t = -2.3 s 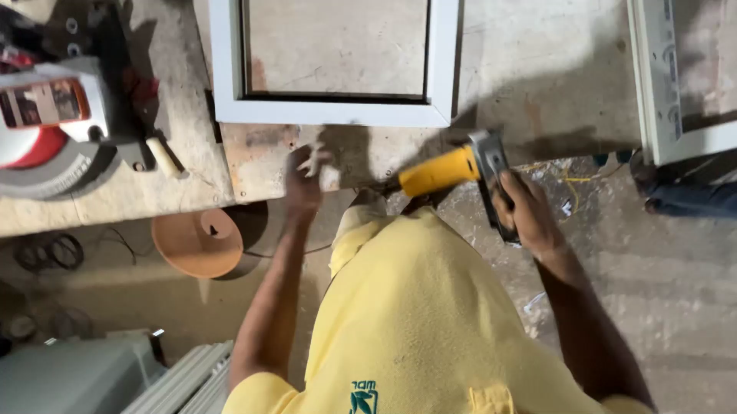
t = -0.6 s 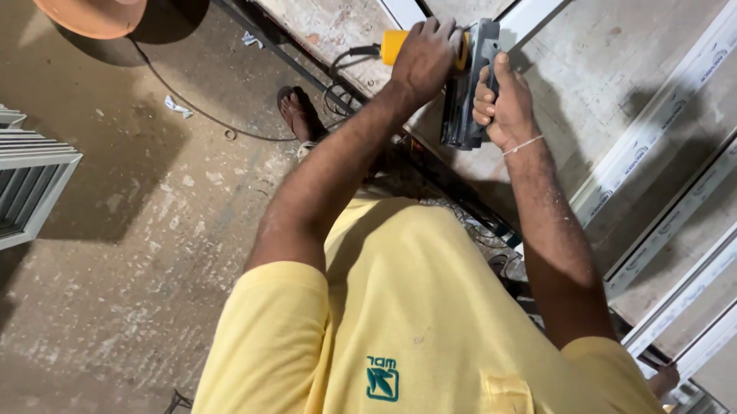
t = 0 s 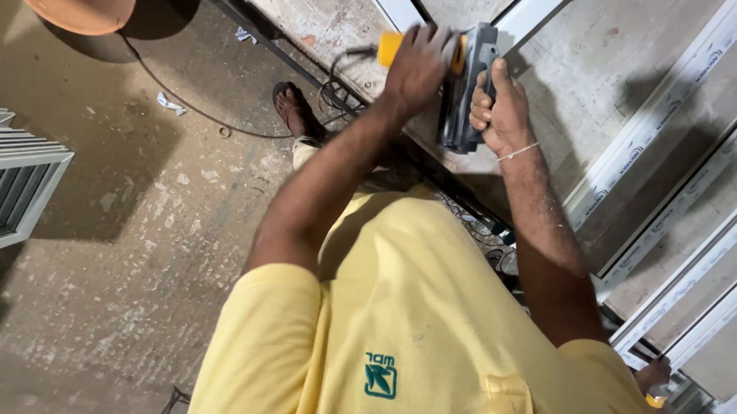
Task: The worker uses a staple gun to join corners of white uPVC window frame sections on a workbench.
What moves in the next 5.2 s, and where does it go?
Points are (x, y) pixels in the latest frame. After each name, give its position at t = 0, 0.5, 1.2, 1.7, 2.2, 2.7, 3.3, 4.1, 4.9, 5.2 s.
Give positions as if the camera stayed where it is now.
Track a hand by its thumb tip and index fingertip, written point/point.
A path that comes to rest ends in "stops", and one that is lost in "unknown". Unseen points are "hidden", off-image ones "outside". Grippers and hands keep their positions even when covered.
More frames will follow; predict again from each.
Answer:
yellow and grey corner-cleaning power tool: (458, 71) (460, 103) (458, 100) (495, 157) (505, 160) (487, 169) (476, 174) (488, 75) (480, 39) (478, 45)
white uPVC window frame: (466, 18) (466, 18) (466, 18) (466, 18) outside outside outside outside stops
left hand: (431, 69)/(449, 35) (434, 138)/(442, 112) (441, 129)/(446, 92) (431, 75)/(419, 43) (413, 90)/(446, 60) (473, 80)/(472, 22) outside (434, 90)/(428, 42) (462, 49)/outside (460, 66)/(463, 18)
right hand: (501, 60)/(481, 83) (503, 62)/(482, 85) (500, 63)/(480, 86) (529, 159)/(508, 176) (543, 164)/(523, 177) (523, 174)/(506, 185) (510, 177)/(491, 188) (519, 83)/(491, 97) (522, 18)/(500, 45) (521, 16)/(500, 44)

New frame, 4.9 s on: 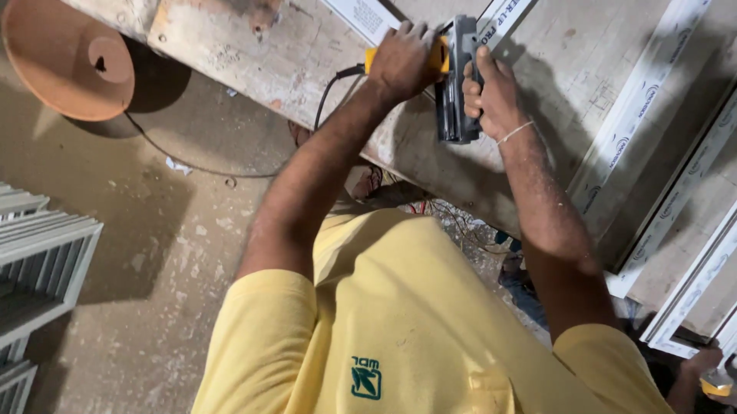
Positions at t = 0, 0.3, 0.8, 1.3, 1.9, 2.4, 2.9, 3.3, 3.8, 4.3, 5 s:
yellow and grey corner-cleaning power tool: (451, 71) (451, 76) (454, 86) (453, 83) (450, 95) (450, 92) (454, 79) (454, 88) (484, 225) (435, 256) (415, 240)
white uPVC window frame: (432, 17) (432, 17) (432, 17) (432, 17) (432, 17) (432, 17) (432, 17) (432, 17) (432, 17) outside outside
left hand: (438, 82)/(427, 38) (439, 97)/(432, 56) (447, 120)/(436, 87) (442, 110)/(435, 80) (441, 143)/(432, 112) (441, 138)/(434, 103) (435, 70)/(436, 51) (440, 97)/(434, 65) (329, 31)/outside (342, 21)/outside (435, 113)/(449, 103)
right hand: (485, 47)/(471, 73) (483, 46)/(471, 72) (488, 44)/(473, 70) (487, 44)/(472, 71) (484, 52)/(470, 78) (484, 48)/(471, 76) (490, 52)/(476, 79) (482, 61)/(469, 87) (504, 235)/(493, 249) (444, 264)/(432, 273) (423, 258)/(408, 257)

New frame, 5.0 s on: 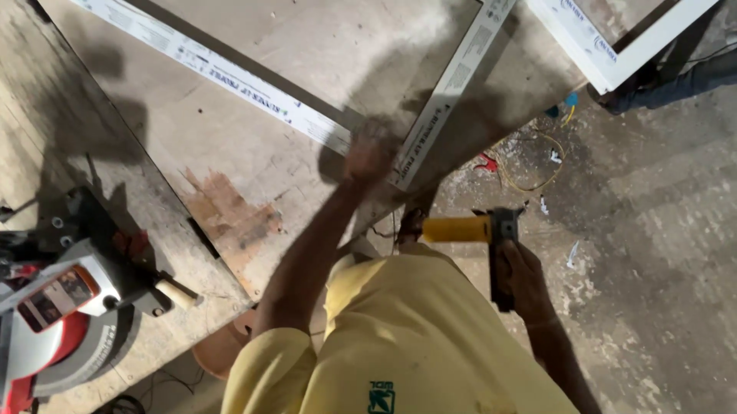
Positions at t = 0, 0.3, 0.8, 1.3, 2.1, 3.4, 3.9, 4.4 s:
yellow and grey corner-cleaning power tool: (489, 239) (450, 189) (423, 139) (427, 148) (422, 144) (421, 142) (422, 157) (425, 159)
white uPVC window frame: (328, 75) (345, 82) (375, 98) stops
left hand: (400, 150)/(399, 133) (368, 136)/(346, 117) (385, 124)/(357, 115) (420, 151)/(414, 129) (407, 133)/(408, 115) (406, 151)/(410, 134) (427, 188)/(416, 162) (429, 199)/(422, 168)
right hand: (509, 243)/(500, 255) (480, 185)/(470, 202) (448, 123)/(443, 143) (443, 121)/(441, 142) stops

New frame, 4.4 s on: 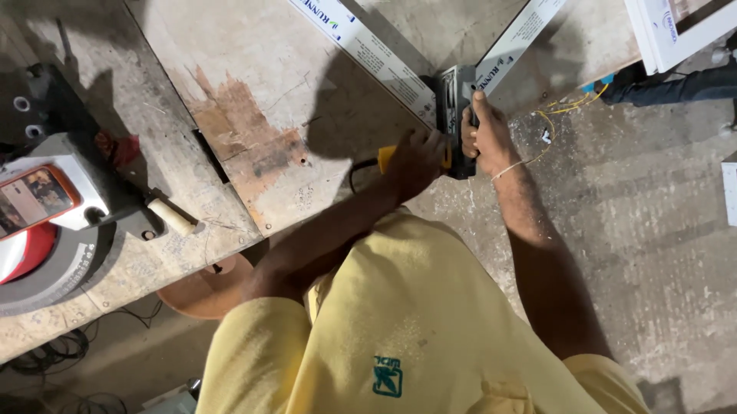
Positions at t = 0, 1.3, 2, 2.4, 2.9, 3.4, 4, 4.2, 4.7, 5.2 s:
yellow and grey corner-cleaning power tool: (451, 131) (472, 218) (491, 230) (501, 237) (502, 236) (503, 235) (488, 246) (485, 237) (511, 231) (517, 189)
white uPVC window frame: (428, 53) (428, 53) (428, 53) outside outside outside outside outside outside (309, 63)
left hand: (444, 175)/(445, 139) (439, 157)/(422, 135) outside (314, 100)/(316, 31) (357, 125)/(360, 71) outside (327, 76)/outside (353, 112)/(337, 61) (443, 138)/(429, 97) (404, 156)/(375, 111)
right hand: (479, 92)/(468, 118) (491, 223)/(482, 242) (496, 231)/(487, 245) (516, 235)/(506, 247) unknown

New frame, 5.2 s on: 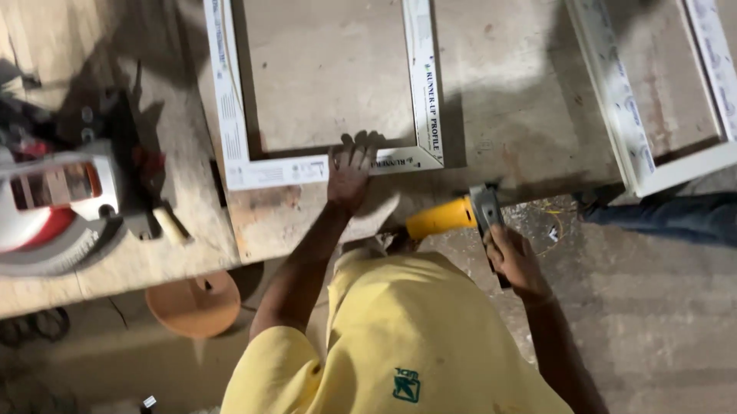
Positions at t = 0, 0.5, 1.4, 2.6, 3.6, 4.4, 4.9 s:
yellow and grey corner-cleaning power tool: (474, 221) (411, 150) (414, 169) (411, 172) (411, 170) (418, 175) (494, 205)
white uPVC window frame: (328, 92) (351, 178) stops
left hand: (389, 184)/(372, 142) (370, 178)/(341, 164) (413, 179)/(388, 162) (421, 184)/(394, 171) (420, 175)/(391, 164) (444, 201)/(417, 185) (371, 207)/(347, 191)
right hand: (496, 228)/(487, 245) (430, 133)/(434, 151) (406, 145)/(417, 159) (404, 143)/(415, 160) (405, 143)/(417, 159) (406, 142)/(417, 158) (512, 197)/(518, 214)

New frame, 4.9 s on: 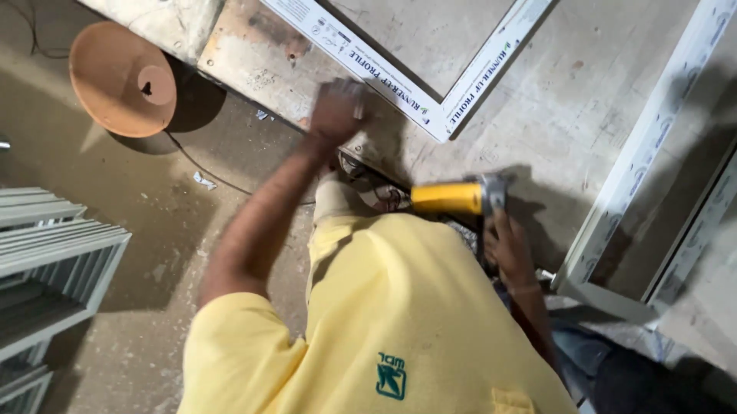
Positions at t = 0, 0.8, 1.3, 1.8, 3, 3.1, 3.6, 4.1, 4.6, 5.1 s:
yellow and grey corner-cleaning power tool: (478, 205) (416, 280) (424, 255) (477, 169) (456, 165) (457, 167) (464, 161) (457, 165) (460, 160) (470, 156)
white uPVC window frame: (420, 58) outside (546, 74) (549, 90) stops
left hand: (380, 117)/(370, 82) (348, 102)/(351, 67) (459, 154)/(480, 130) (464, 90)/(485, 94) (431, 174)/(453, 155) (421, 183)/(442, 165) (452, 147)/(475, 140) (418, 183)/(447, 167) (435, 160)/(458, 150) (465, 140)/(480, 135)
right hand: (500, 210)/(488, 227) (422, 289)/(409, 295) (431, 277)/(412, 279) (494, 187)/(472, 185) (498, 170)/(472, 177) (500, 171)/(473, 177) stops

